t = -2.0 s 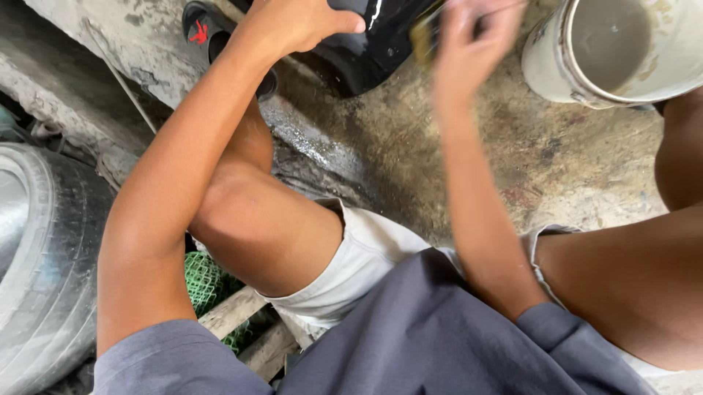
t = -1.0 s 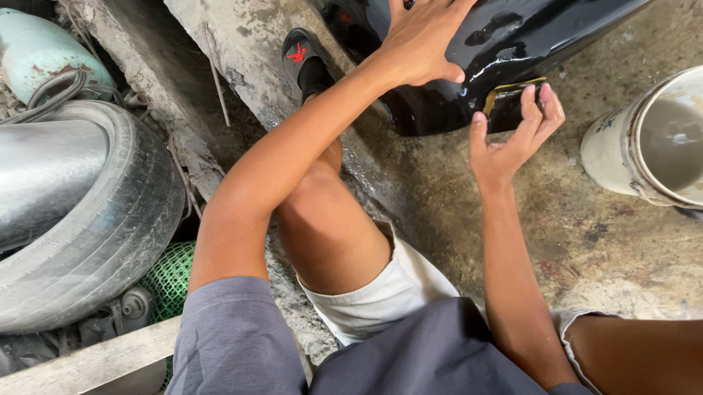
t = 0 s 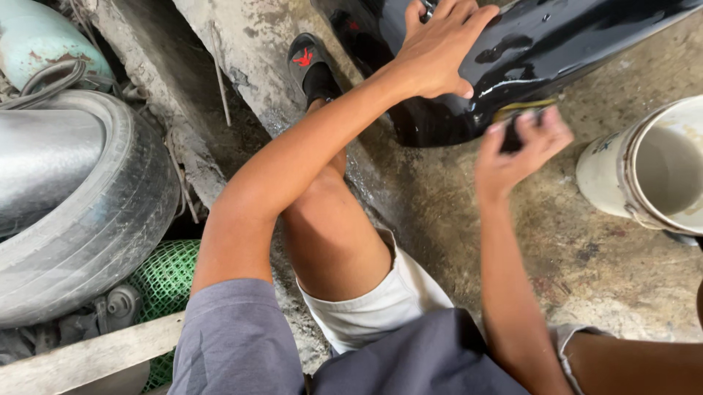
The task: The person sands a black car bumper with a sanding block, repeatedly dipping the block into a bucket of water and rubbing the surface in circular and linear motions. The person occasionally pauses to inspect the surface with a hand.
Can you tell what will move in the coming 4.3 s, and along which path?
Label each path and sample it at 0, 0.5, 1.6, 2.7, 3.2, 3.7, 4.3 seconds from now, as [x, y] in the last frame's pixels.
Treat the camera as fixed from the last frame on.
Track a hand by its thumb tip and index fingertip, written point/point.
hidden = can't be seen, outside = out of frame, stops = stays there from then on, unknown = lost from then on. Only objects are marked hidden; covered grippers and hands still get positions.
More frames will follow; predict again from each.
black and yellow sanding block: [520, 124] [502, 133] [546, 117] [551, 112] [574, 104] [572, 106] [496, 129]
left hand: [465, 95]/[495, 8] [468, 95]/[494, 7] [477, 92]/outside [474, 93]/[503, 5] unknown
right hand: [502, 117]/[533, 108] [503, 119]/[531, 109] [527, 114]/[579, 101] [535, 108]/[587, 95] [545, 93]/[573, 92] [551, 91]/[580, 91] [484, 125]/[501, 126]

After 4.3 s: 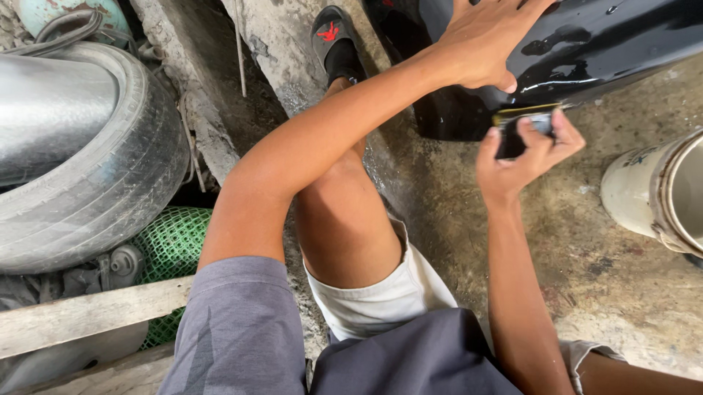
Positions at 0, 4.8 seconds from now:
left hand: [505, 87]/outside [465, 80]/[439, 67]

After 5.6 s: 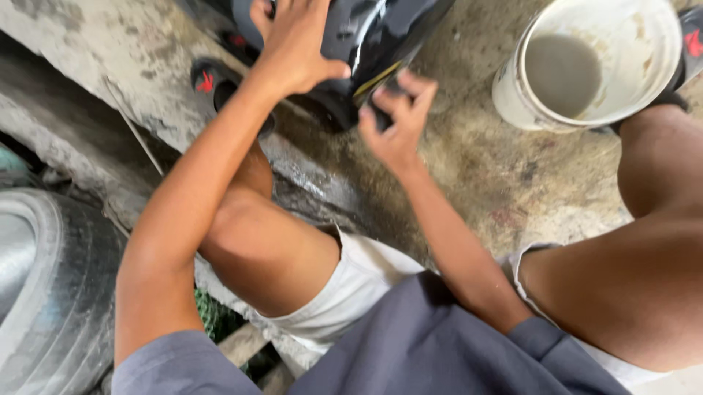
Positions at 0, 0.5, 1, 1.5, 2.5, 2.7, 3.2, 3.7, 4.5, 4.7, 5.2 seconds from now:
black and yellow sanding block: [384, 99] [396, 87] [427, 62] [423, 81] [393, 90] [417, 72] [429, 67] [375, 96] [370, 102] [410, 66] outside
right hand: [379, 89]/[392, 78] [376, 84]/[394, 72] [401, 63]/[421, 51] [421, 65]/[438, 57] [383, 85]/[400, 79] [391, 80]/[408, 71] [407, 68]/[424, 60] [369, 90]/[385, 76] [357, 100]/[371, 81] [382, 76]/[401, 63] [570, 8]/outside

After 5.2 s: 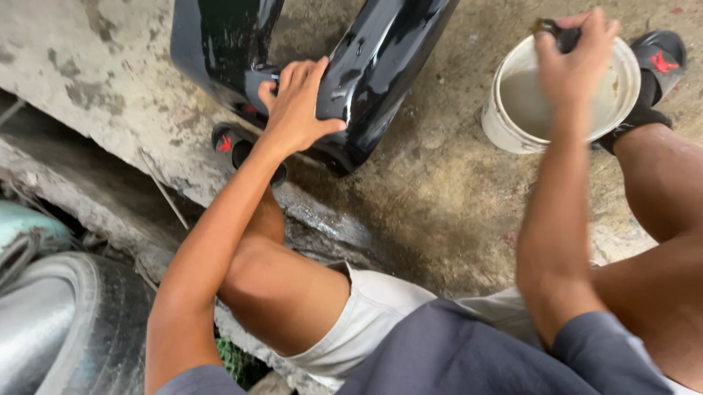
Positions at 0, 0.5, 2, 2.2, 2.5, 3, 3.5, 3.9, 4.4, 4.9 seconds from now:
black and yellow sanding block: [558, 36] [527, 97] [409, 113] [378, 144] [393, 126] [369, 151] [400, 120] [508, 85] [498, 90] [542, 77]
left hand: [343, 131]/[323, 59] [344, 133]/[323, 61] [352, 123]/[329, 50] [349, 126]/[327, 54] [341, 130]/[322, 56] [337, 129]/[319, 56] [339, 129]/[320, 57] [369, 157]/[380, 113] [364, 173]/[372, 128] [363, 159]/[393, 111]
right hand: [541, 45]/[560, 30] [508, 109]/[524, 88] [382, 122]/[403, 110] [369, 140]/[389, 127] [379, 132]/[397, 125] [360, 158]/[371, 140] [376, 132]/[395, 118] [495, 74]/[514, 74] [487, 84]/[503, 83] [570, 69]/[558, 65]

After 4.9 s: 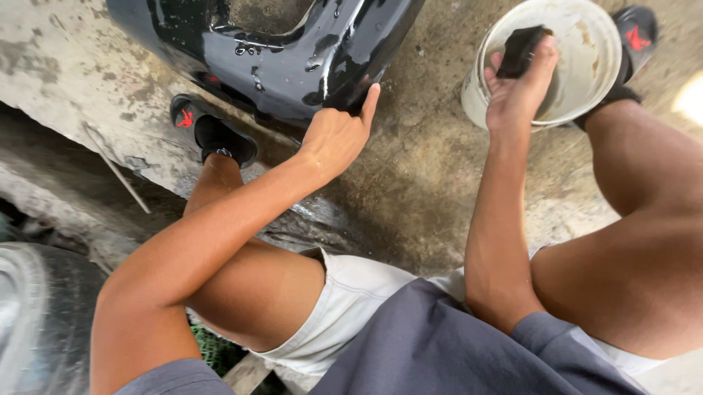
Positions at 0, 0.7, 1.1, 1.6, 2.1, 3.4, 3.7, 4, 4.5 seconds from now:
black and yellow sanding block: [522, 52] [527, 72] [543, 23] [343, 120] [369, 104] [373, 90] [361, 109] [395, 69] [373, 94]
left hand: [339, 136]/[371, 84] [349, 151]/[391, 90] [375, 150]/[379, 125] [300, 71]/[284, 22] [298, 81]/[277, 31] [310, 84]/[284, 20] stops
right hand: [550, 44]/[538, 40] [507, 84]/[529, 59] outside [340, 131]/[347, 116] [352, 108]/[369, 102] [358, 90]/[378, 85] [346, 107]/[364, 103] [372, 79]/[394, 57] [354, 111]/[376, 98]

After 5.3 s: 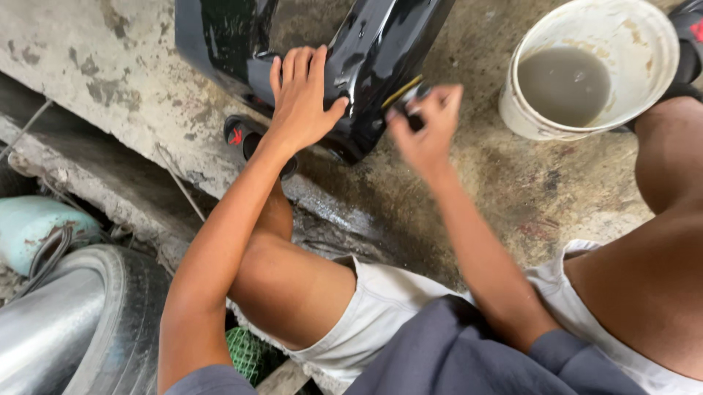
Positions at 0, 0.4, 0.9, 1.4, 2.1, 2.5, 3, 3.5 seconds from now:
black and yellow sanding block: [409, 105] [407, 104] [373, 140] [390, 118] [532, 78] [462, 169] [442, 152] [421, 112]
white plastic bucket: [589, 69] [589, 69] [589, 69] [589, 69] [584, 69] [482, 145] [451, 146] [451, 146]
left hand: [343, 101]/[321, 45] [344, 100]/[320, 41] [346, 102]/[320, 46] [348, 99]/[325, 42] [354, 101]/[328, 44] [365, 88]/[340, 30] stops
right hand: [387, 123]/[407, 113] [386, 124]/[407, 118] [374, 143]/[391, 129] [383, 134]/[400, 122] [532, 79]/[549, 81] [449, 157]/[449, 160] [430, 161]/[439, 148] [408, 107]/[411, 90]

